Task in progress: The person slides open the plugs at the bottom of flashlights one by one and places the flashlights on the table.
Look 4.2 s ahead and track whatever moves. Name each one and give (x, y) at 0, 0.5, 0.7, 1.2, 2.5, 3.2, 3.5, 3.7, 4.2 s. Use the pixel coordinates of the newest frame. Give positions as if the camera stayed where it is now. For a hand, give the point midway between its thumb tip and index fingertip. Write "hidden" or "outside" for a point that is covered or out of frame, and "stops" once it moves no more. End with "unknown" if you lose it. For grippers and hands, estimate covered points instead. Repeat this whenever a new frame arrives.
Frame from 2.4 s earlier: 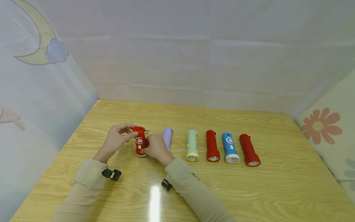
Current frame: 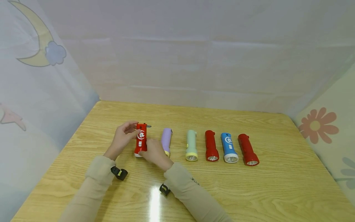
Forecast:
left hand: (142, 127) (142, 129) (142, 129) (143, 133) (145, 136) (146, 137) (146, 136) (146, 135) (145, 132)
right hand: (144, 150) (144, 149) (144, 149) (145, 146) (146, 148) (147, 148) (150, 145) (153, 142) (165, 139)

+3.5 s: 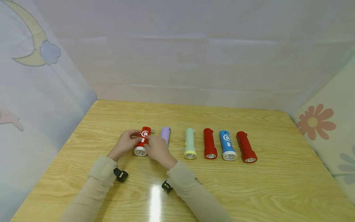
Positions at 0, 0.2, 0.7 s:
right hand: (148, 143) (152, 140) (163, 138)

